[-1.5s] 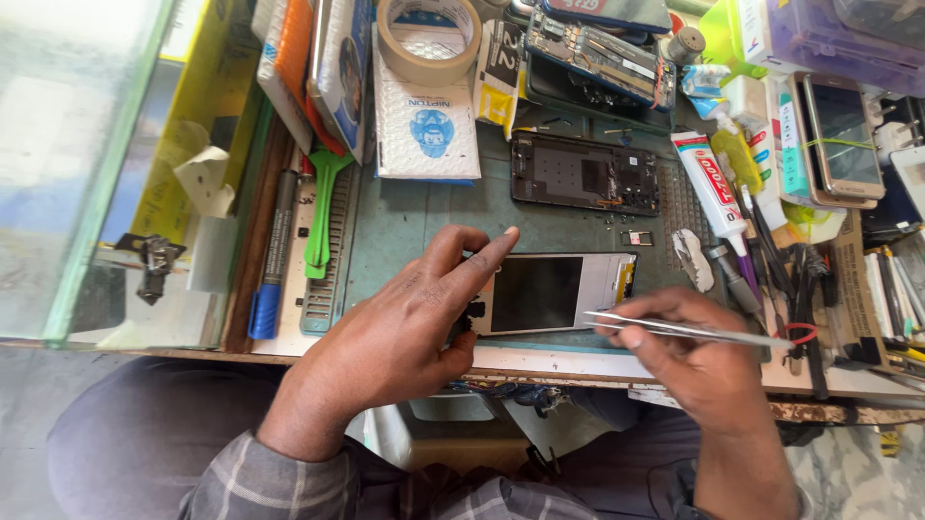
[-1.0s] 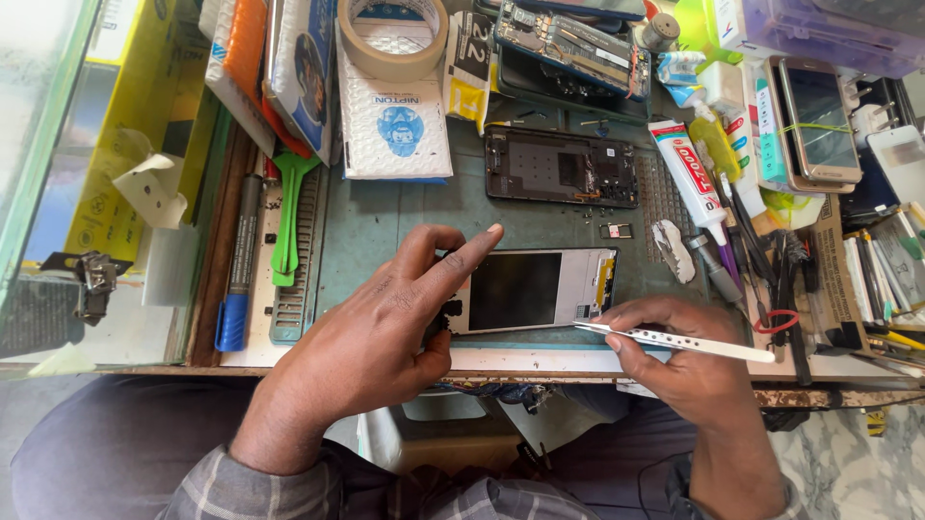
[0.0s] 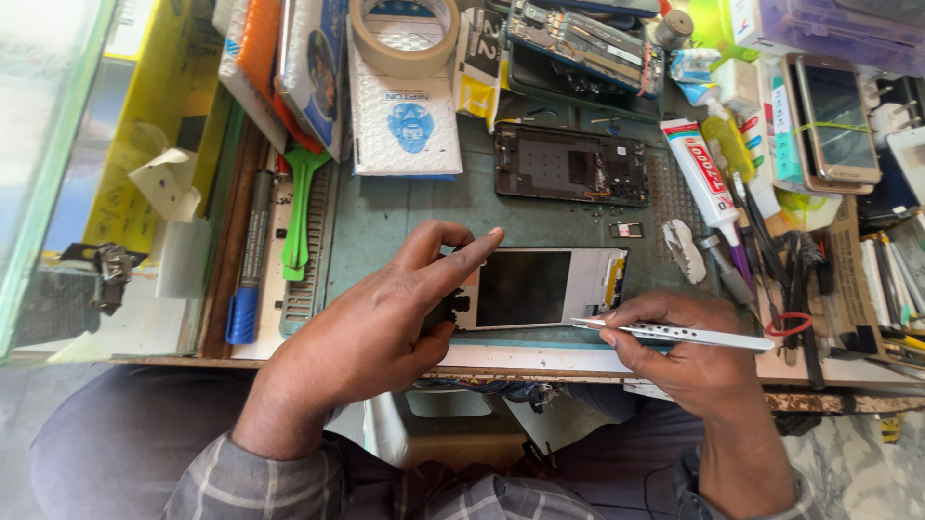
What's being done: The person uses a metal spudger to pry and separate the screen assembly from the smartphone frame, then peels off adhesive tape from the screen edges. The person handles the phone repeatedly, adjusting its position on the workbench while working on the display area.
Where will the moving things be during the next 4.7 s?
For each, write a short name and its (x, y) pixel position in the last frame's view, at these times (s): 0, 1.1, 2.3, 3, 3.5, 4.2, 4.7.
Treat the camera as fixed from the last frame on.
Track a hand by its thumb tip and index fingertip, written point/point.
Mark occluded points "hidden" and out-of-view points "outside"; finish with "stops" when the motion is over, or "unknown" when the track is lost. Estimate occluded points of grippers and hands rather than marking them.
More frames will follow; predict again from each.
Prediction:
metal tweezers: (675, 334) (571, 339) (619, 342) (730, 348) (712, 344) (712, 340) (593, 324)
left hand: (441, 334)/(494, 230) (433, 331)/(486, 231) (433, 326)/(483, 233) (437, 331)/(487, 233) (471, 347)/(490, 213) (468, 341)/(484, 216) (420, 320)/(427, 207)
right hand: (609, 339)/(610, 322) (507, 342)/(510, 328) (547, 341)/(551, 327) (656, 336)/(664, 319) (649, 327)/(658, 312) (661, 324)/(660, 305) (531, 321)/(533, 300)

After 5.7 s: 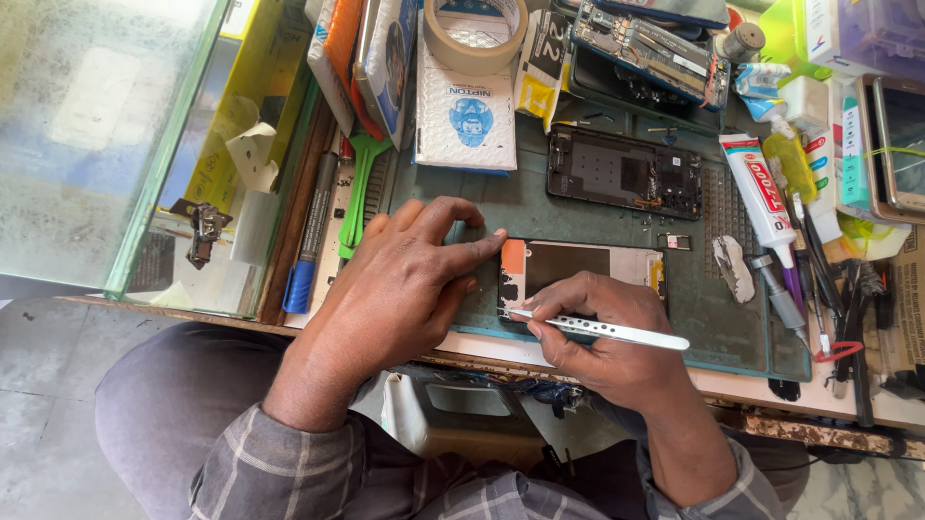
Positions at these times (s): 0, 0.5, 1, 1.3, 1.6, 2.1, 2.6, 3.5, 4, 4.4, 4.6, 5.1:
phone screen assembly: (575, 272) (576, 271) (578, 268) (580, 268) (579, 269) (579, 267) (585, 270) (587, 275) (590, 284) stops
metal tweezers: (597, 328) (598, 319) (599, 323) (598, 322) (598, 322) (594, 318) (603, 320) (613, 329) (722, 355) (794, 327) (811, 332) (851, 327)
left hand: (464, 283)/(500, 238) (466, 286)/(502, 238) (470, 290)/(503, 236) (468, 294)/(503, 237) (465, 296)/(502, 237) (467, 293)/(501, 235) (468, 296)/(505, 239) (467, 300)/(508, 238) (487, 274)/(511, 230) (503, 277)/(506, 226) (510, 284)/(505, 224) (528, 297)/(523, 210)
right hand: (536, 327)/(543, 315) (536, 322)/(540, 308) (538, 325)/(545, 311) (538, 326)/(543, 312) (539, 324)/(543, 311) (535, 319)/(541, 305) (542, 319)/(551, 301) (551, 319)/(558, 296) (662, 315)/(689, 302) (752, 295)/(767, 283) (761, 306)/(755, 297) (835, 321)/(800, 292)

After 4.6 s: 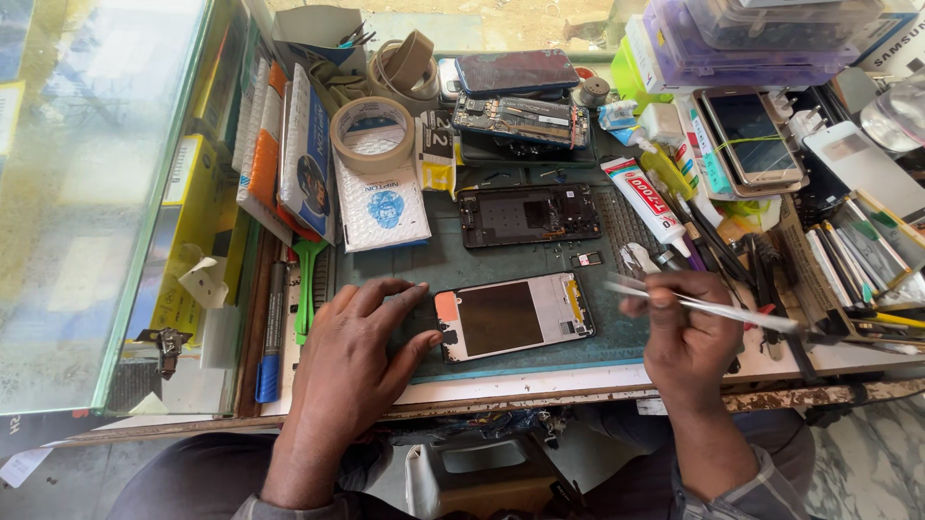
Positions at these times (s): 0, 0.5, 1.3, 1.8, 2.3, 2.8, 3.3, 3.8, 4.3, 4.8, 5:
metal tweezers: (701, 305) (733, 289) (663, 259) (661, 267) (646, 263) stops
left hand: (435, 335)/(419, 286) (450, 343)/(426, 272) (375, 316)/(416, 311) (401, 325)/(410, 272) (448, 336)/(430, 288) (410, 314)/(428, 311) (387, 324)/(418, 279) (426, 324)/(412, 271) (399, 323)/(429, 311) (416, 329)/(403, 259) (431, 326)/(408, 265)
right hand: (656, 294)/(655, 287) (718, 290)/(691, 272) (659, 266)/(676, 247) (655, 273)/(667, 261) (655, 271)/(666, 265) (649, 273)/(658, 265) (645, 277)/(651, 271) stops

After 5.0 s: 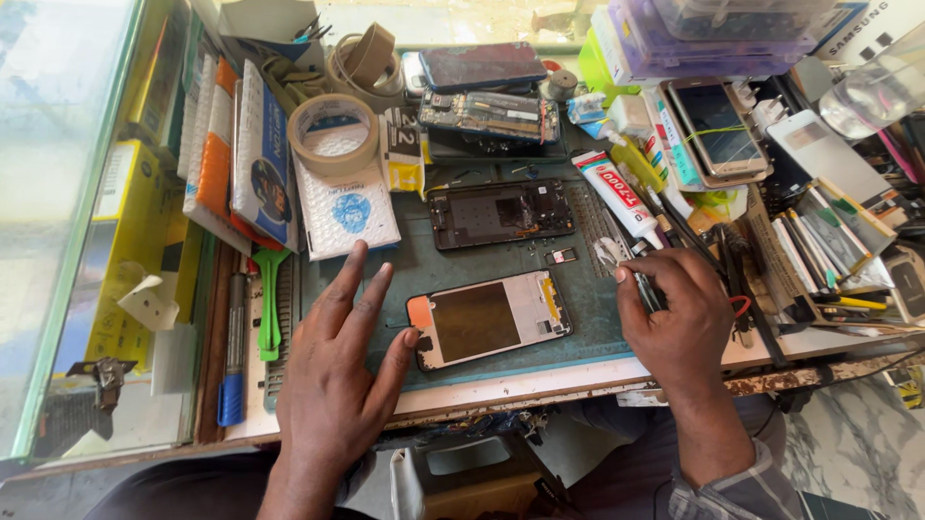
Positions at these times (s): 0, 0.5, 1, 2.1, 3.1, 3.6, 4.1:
left hand: (411, 331)/(384, 268) (418, 334)/(399, 288) (425, 342)/(399, 286) (451, 369)/(405, 284) (454, 371)/(404, 286) (453, 370)/(406, 284) (451, 369)/(421, 278)
right hand: (622, 271)/(632, 268) (624, 269)/(632, 264) (635, 265)/(635, 257) (636, 289)/(617, 277) (535, 311)/(512, 284) (607, 277)/(599, 256) (650, 279)/(655, 259)

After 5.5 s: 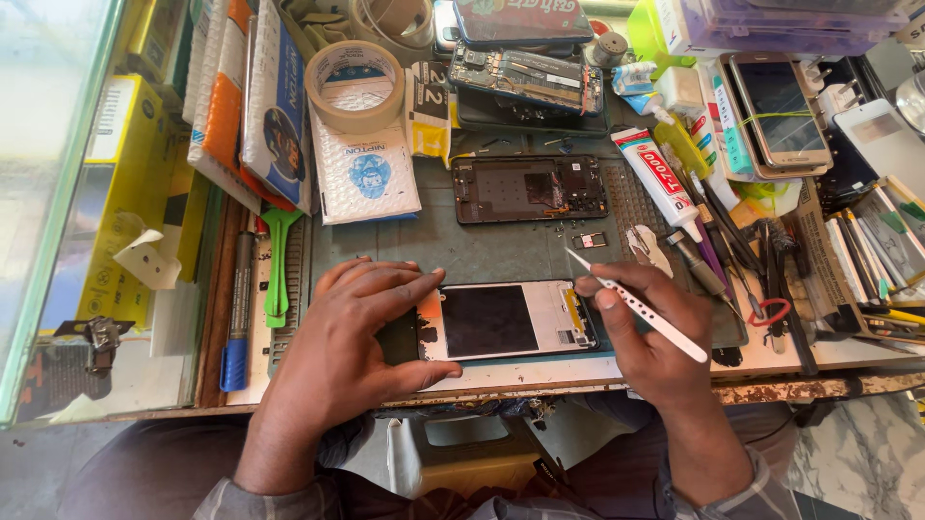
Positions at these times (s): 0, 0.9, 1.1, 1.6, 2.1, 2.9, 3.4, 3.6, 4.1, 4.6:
metal tweezers: (640, 308) (622, 315) (620, 310) (613, 307) (612, 313) (616, 313) (606, 314) (591, 316) (575, 312) (544, 298)
left hand: (450, 376)/(434, 272) (444, 381)/(440, 289) stops
right hand: (602, 291)/(600, 271) (585, 313)/(586, 298) (585, 311)/(585, 299) (577, 315)/(579, 300) (574, 315)/(578, 301) (572, 314)/(576, 302) (565, 315)/(569, 299) (551, 318)/(555, 298) (547, 313)/(554, 298) (514, 306)/(518, 293)

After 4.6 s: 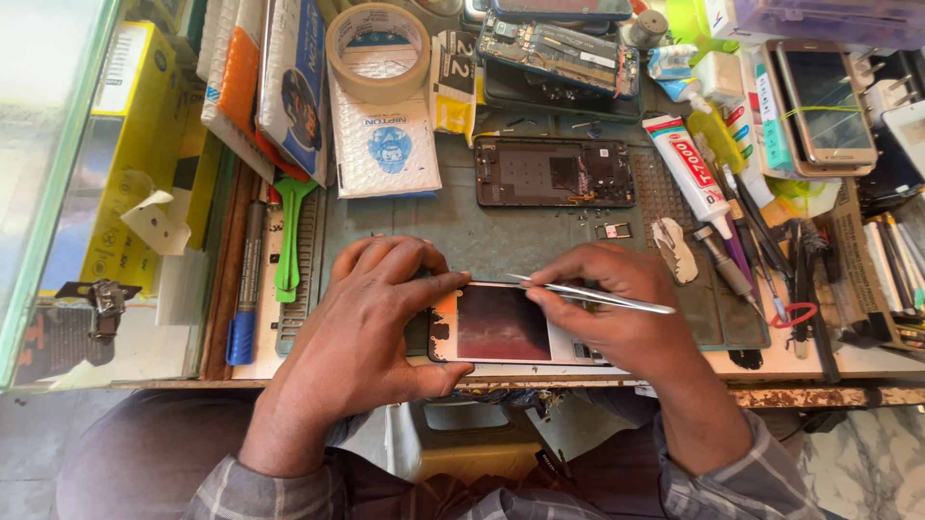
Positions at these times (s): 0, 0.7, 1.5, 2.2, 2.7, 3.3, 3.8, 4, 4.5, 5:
phone screen assembly: (519, 324) (521, 324) (518, 330) (516, 326) (520, 323) (521, 324) (493, 339) (490, 342) (502, 333) (519, 328)
metal tweezers: (594, 295) (701, 311) (646, 292) stops
left hand: (466, 376)/(463, 279) (461, 373)/(463, 277) (455, 376)/(458, 279) (451, 382)/(443, 260) (450, 377)/(431, 274) (452, 373)/(433, 276) (445, 384)/(426, 282) (446, 384)/(426, 278) (447, 383)/(427, 284) (451, 382)/(433, 281)
right hand: (535, 298)/(540, 285) (638, 310)/(646, 295) (673, 242)/(686, 230) (687, 217)/(696, 211) (635, 294)/(633, 275) (604, 294)/(606, 283) (470, 290)/(477, 281) (467, 290)/(474, 281) (506, 290)/(520, 288) (602, 294)/(616, 293)

